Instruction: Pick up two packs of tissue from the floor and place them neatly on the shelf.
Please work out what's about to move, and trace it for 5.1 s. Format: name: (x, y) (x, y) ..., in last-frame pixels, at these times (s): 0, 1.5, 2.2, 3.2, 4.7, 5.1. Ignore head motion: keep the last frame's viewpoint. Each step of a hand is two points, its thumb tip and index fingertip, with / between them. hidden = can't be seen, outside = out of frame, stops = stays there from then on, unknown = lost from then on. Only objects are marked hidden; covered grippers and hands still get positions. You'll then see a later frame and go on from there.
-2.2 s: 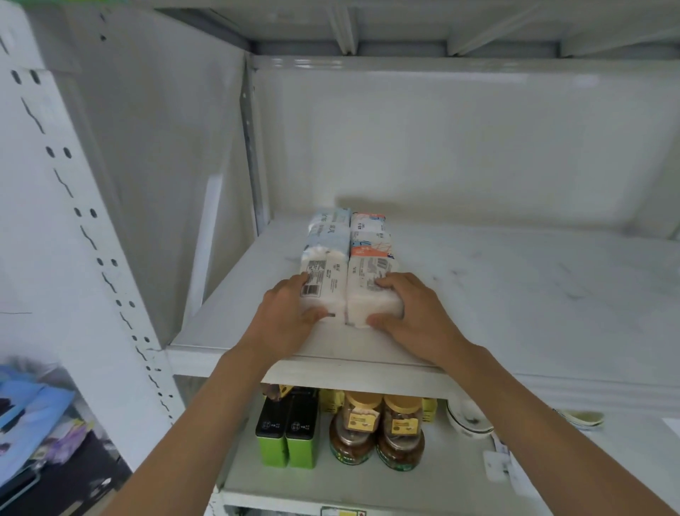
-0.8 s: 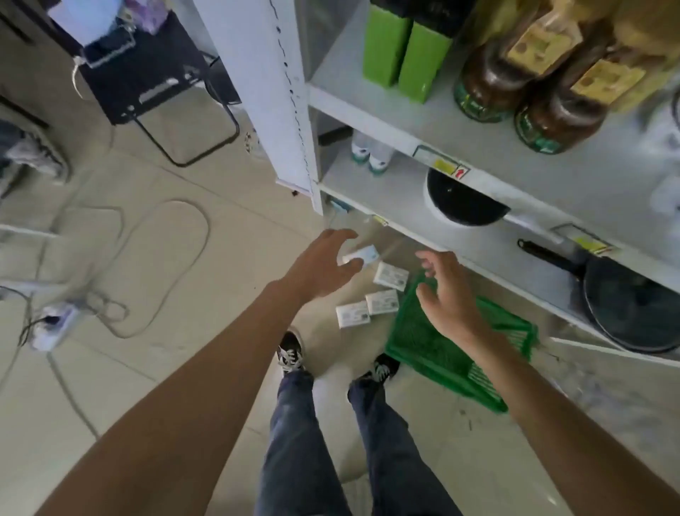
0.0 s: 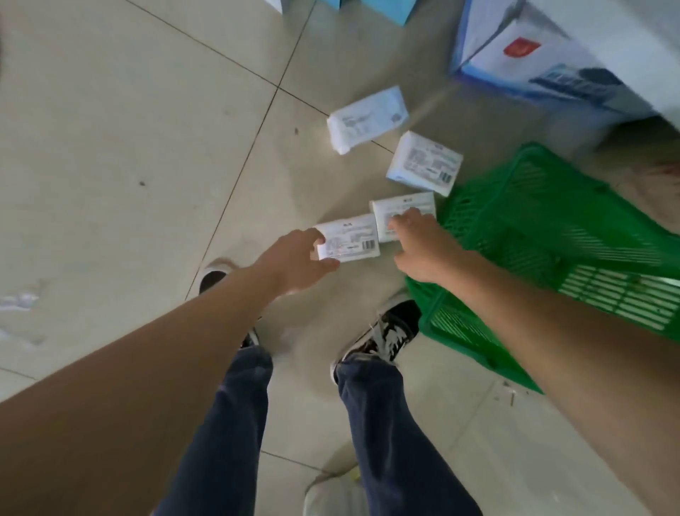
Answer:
white tissue pack with barcode: (347, 238) (266, 112) hidden hidden hidden hidden
white tissue pack with barcode: (403, 214) (461, 87) hidden hidden hidden hidden
left hand: (336, 263)/(322, 240) (305, 133)/(260, 127) unknown
right hand: (400, 256)/(397, 232) (429, 7)/(436, 66) unknown

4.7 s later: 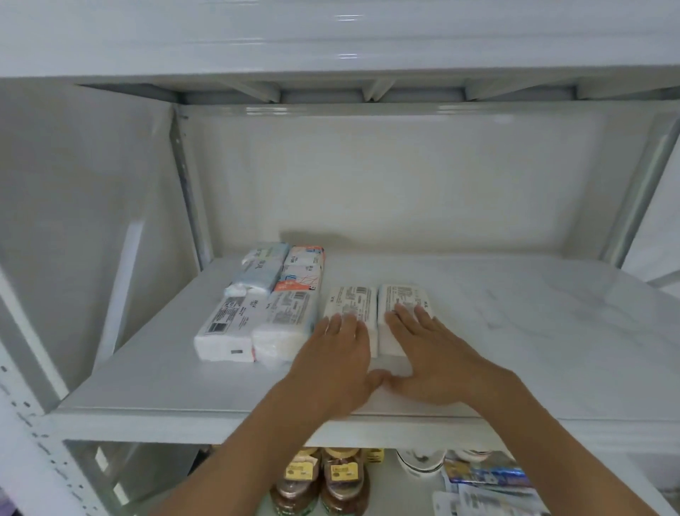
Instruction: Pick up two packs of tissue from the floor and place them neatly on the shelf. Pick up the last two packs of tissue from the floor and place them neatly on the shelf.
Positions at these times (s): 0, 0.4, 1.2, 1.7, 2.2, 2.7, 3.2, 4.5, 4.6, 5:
white tissue pack with barcode: (351, 312) (342, 284) (338, 267) (338, 257) (338, 257) (339, 264) (339, 264) hidden hidden hidden
white tissue pack with barcode: (404, 311) (386, 286) (377, 269) (375, 260) (374, 258) (378, 265) (378, 265) hidden hidden hidden
left hand: (386, 372)/(359, 318) (385, 321)/(348, 286) (377, 300)/(344, 267) (376, 294)/(343, 260) (375, 293)/(343, 260) (374, 305)/(356, 271) (397, 352)/(376, 301) outside outside outside
right hand: (377, 373)/(386, 305) (377, 327)/(373, 281) (363, 310)/(366, 265) (361, 305)/(365, 257) (359, 307)/(368, 255) (376, 310)/(383, 280) (399, 364)/(400, 378) outside outside outside

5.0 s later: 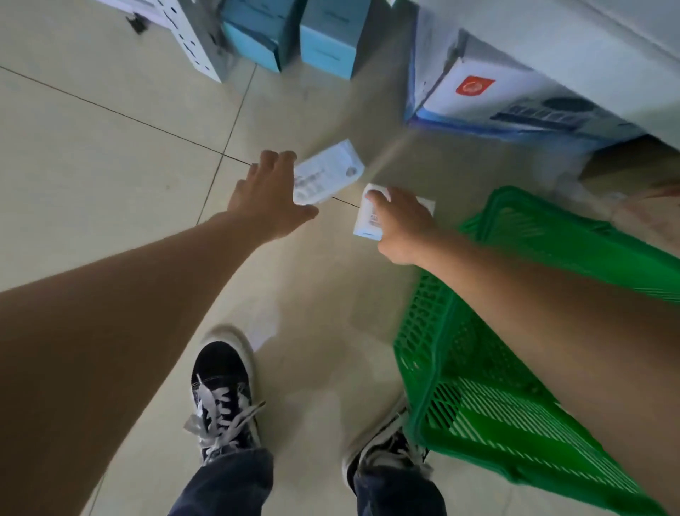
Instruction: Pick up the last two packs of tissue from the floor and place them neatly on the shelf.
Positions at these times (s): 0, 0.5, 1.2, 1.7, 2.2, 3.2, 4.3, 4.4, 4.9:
pale blue and white tissue pack: (325, 172) (318, 186) (275, 241) (233, 148) hidden hidden hidden hidden hidden
white tissue pack with blue edge: (391, 215) (381, 243) (369, 248) (413, 184) hidden hidden hidden hidden hidden
left hand: (315, 214)/(293, 158) (307, 230)/(286, 186) (280, 291)/(275, 267) (253, 262)/(264, 225) unknown
right hand: (385, 238)/(376, 197) (365, 256)/(389, 201) (348, 246)/(374, 211) (380, 166)/(411, 132) unknown

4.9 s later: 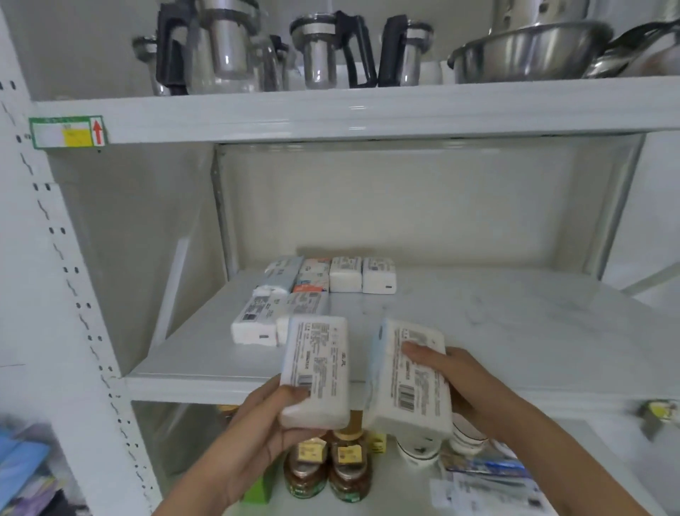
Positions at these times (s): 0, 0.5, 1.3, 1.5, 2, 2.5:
pale blue and white tissue pack: (316, 370) (348, 342) (348, 330) (350, 333) (348, 307) (347, 290)
white tissue pack with blue edge: (410, 380) (404, 346) (394, 331) (396, 331) (390, 307) (385, 292)
left hand: (311, 404)/(317, 382) (345, 339)/(341, 338) (351, 376)/(348, 347) (362, 395)/(348, 361) (372, 353)/(357, 313) (370, 331)/(352, 310)
right hand: (400, 356)/(397, 368) (395, 321)/(420, 327) (400, 344)/(395, 331) (375, 380)/(390, 341) (371, 358)/(379, 316) (369, 336)/(375, 298)

